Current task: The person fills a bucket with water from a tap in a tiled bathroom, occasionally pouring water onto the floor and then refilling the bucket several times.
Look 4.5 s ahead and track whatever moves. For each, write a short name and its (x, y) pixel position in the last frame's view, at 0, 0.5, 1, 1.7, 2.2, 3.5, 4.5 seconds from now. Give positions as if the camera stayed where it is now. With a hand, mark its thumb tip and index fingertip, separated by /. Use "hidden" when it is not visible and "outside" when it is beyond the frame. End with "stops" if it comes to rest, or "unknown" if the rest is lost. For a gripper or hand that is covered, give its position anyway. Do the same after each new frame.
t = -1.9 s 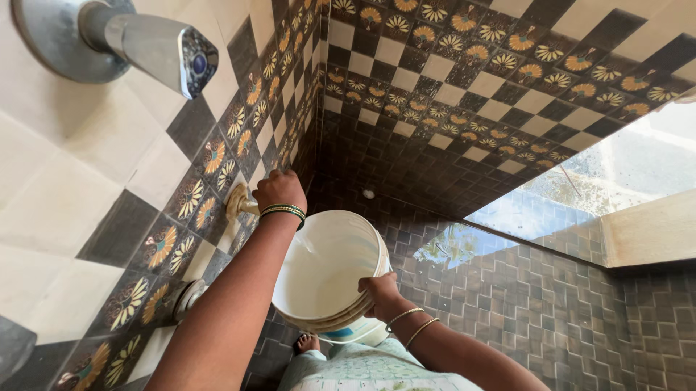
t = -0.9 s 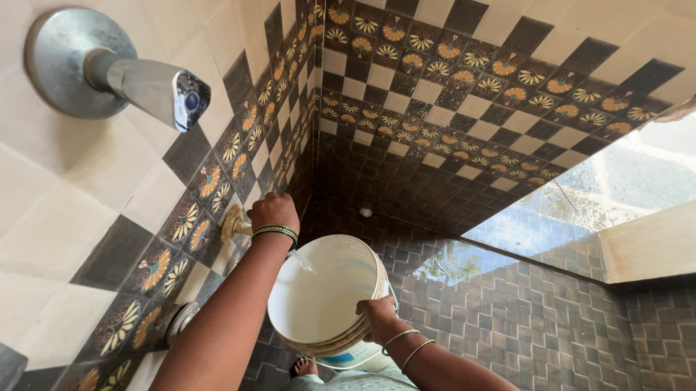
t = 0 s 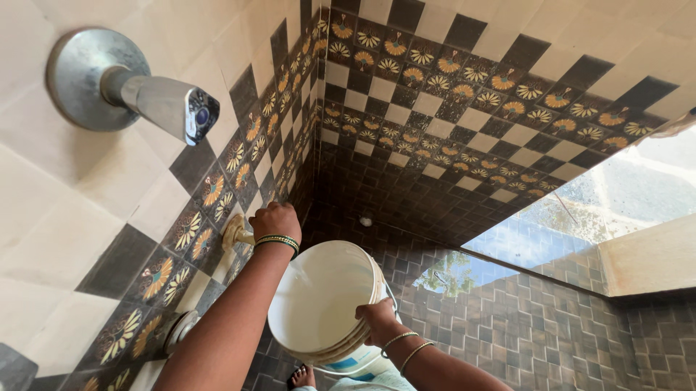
white plastic bucket with blue markings: (329, 305) (329, 305) (330, 304) (330, 275) (328, 274) (325, 297) (327, 307)
left hand: (284, 217)/(282, 213) (286, 218)/(283, 213) (287, 221)/(283, 215) (285, 219)/(283, 217) (287, 219)/(283, 215) (285, 218)/(285, 215) (302, 236)/(281, 227)
right hand: (357, 314)/(377, 301) (354, 311)/(373, 299) (354, 307)/(372, 296) (340, 250)/(358, 253) (338, 266)/(351, 261) (340, 290)/(355, 282) (338, 302)/(355, 294)

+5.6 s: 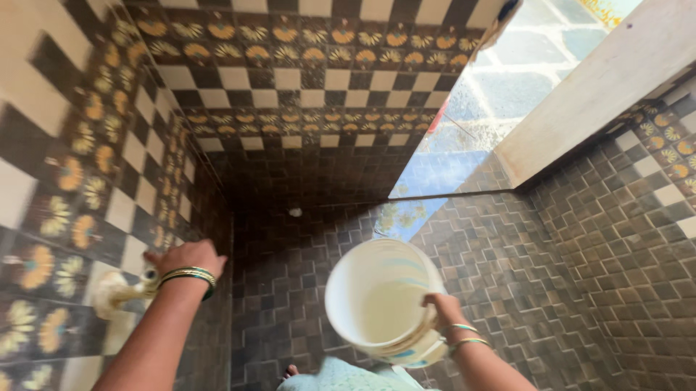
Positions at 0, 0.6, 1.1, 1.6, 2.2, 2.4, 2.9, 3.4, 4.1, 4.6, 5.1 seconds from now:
white plastic bucket with blue markings: (386, 302) (548, 323) (523, 291) (504, 301) (505, 306) (476, 303) (466, 321) (502, 313) (480, 364) (502, 358) outside
left hand: (223, 259)/(207, 256) (383, 276)/(369, 265) (376, 295)/(360, 284) (357, 321)/(341, 313) outside outside outside outside outside outside outside
right hand: (422, 300)/(425, 302) (552, 297)/(572, 318) (521, 282)/(538, 293) (541, 277)/(543, 284) (476, 312)/(487, 300) (465, 300)/(478, 295) (488, 301)/(495, 298) (492, 335)/(500, 314) (517, 344)/(513, 339) (478, 390)/(479, 364) outside

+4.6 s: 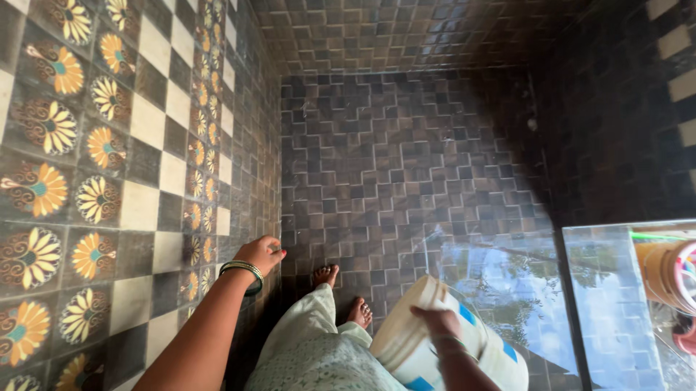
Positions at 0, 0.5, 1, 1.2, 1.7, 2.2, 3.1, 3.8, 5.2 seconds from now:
white plastic bucket with blue markings: (446, 342) (387, 259) (411, 300) (434, 351) (439, 306) (461, 297) (498, 301) (493, 252) (456, 26)
left hand: (284, 251)/(275, 243) (283, 238)/(274, 227) (290, 228)/(283, 219) (292, 215)/(285, 206) (292, 188)/(286, 177) (315, 180)/(310, 172) (375, 176)/(368, 166) (402, 115)/(395, 105) outside
right hand: (413, 310)/(432, 318) (383, 241)/(394, 260) (427, 318)/(430, 321) (435, 340)/(451, 343) (422, 267)/(442, 287) (465, 334)/(464, 342) (470, 243)/(482, 265) (501, 211)/(496, 226) (485, 51)/(480, 60)

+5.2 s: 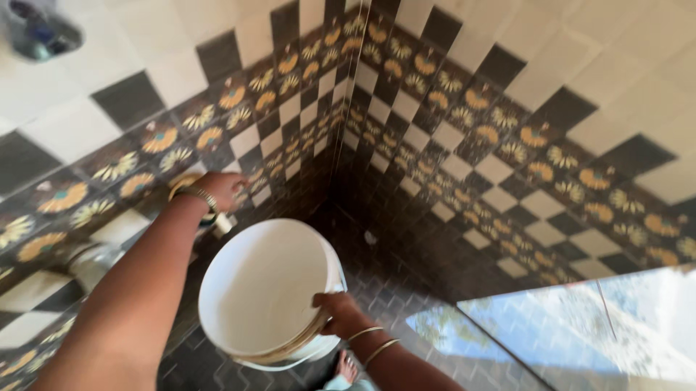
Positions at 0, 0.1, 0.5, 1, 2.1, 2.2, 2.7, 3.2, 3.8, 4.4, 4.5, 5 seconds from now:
white plastic bucket with blue markings: (272, 293) (274, 291) (276, 274) (288, 269) (300, 282) (300, 284) (302, 289) (303, 291) (307, 295) (314, 302) stops
cream plastic tap with turning handle: (207, 206) (207, 206) (189, 195) (191, 189) (196, 191) (195, 192) (194, 194) (195, 194) (190, 194) (201, 197) stops
left hand: (232, 203)/(246, 182) (228, 207)/(233, 181) (206, 200)/(196, 187) (230, 192)/(213, 182) (236, 192)/(237, 182) (236, 192)/(237, 184) (235, 193)/(235, 188) (236, 193)/(236, 189) (244, 203)/(226, 174) (233, 214)/(222, 189) (232, 216)/(228, 198) (233, 217)/(223, 202)
right hand: (313, 301)/(314, 301) (304, 292)/(309, 296) (297, 279)/(302, 278) (304, 271)/(310, 275) (315, 285)/(325, 288) (316, 287)/(325, 291) (319, 294)/(329, 296) (320, 295)/(330, 299) (322, 297)/(344, 297) (328, 305)/(356, 301) (327, 306)/(355, 302) (325, 307)/(350, 305)

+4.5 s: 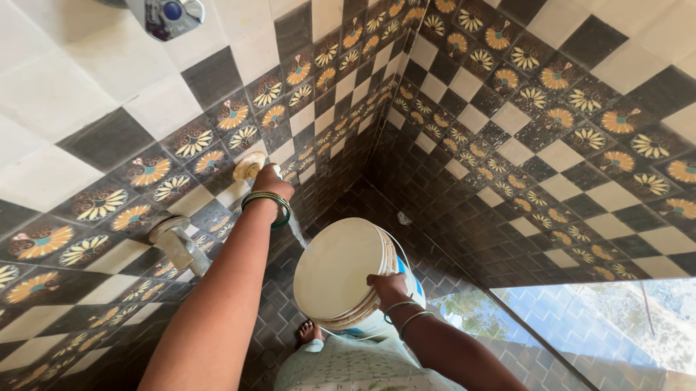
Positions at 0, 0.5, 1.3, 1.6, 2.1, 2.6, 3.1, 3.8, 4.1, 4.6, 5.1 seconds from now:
white plastic bucket with blue markings: (355, 277) (351, 278) (352, 279) (352, 278) (365, 282) (462, 371) outside outside outside outside outside
cream plastic tap with turning handle: (257, 169) (256, 171) (259, 171) (256, 165) (260, 164) (289, 177) (289, 177) (289, 177) (289, 177) hidden hidden
left hand: (283, 189)/(278, 171) (284, 190)/(273, 175) (288, 193)/(277, 172) (285, 190)/(283, 178) (282, 192)/(284, 179) (335, 224)/(353, 196) (399, 353)/(405, 325) (380, 387)/(373, 355) outside/(357, 364) outside outside
right hand: (367, 280)/(394, 279) (366, 281)/(389, 281) (366, 282)/(390, 281) (366, 282)/(388, 282) (386, 293)/(395, 301) outside outside outside outside outside outside

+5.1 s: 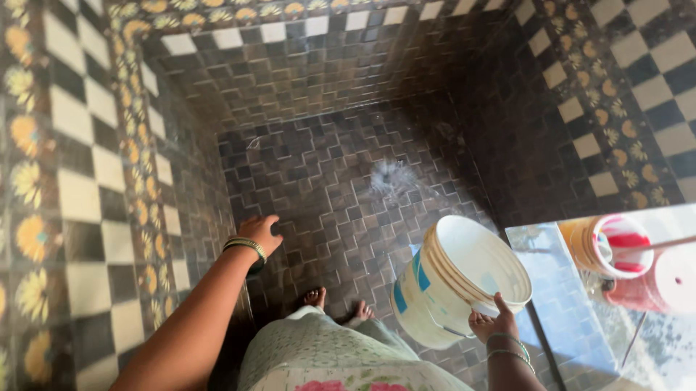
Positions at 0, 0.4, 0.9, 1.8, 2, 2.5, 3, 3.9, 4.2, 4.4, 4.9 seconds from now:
white plastic bucket with blue markings: (459, 280) (455, 288) (436, 355) (344, 265) (371, 301) (435, 330) (342, 226) (421, 314) (405, 264) (383, 226) (427, 254)
left hand: (281, 239)/(275, 218) (294, 274)/(283, 254) (276, 361)/(261, 340) (263, 356)/(248, 334) (268, 357)/(252, 337) (282, 323)/(270, 306) (281, 258)/(269, 239) (288, 279)/(276, 260) (279, 281)/(266, 262) (273, 279)/(258, 258) (297, 290)/(283, 269)
right hand: (496, 288)/(489, 301) (484, 283)/(481, 297) (447, 343)/(458, 349) (379, 284)/(382, 287) (393, 307)/(401, 312) (414, 315)/(438, 316) (348, 201)/(361, 214) (395, 278)/(411, 282) (366, 228)/(385, 225) (369, 192)/(391, 202) (456, 258)/(444, 267)

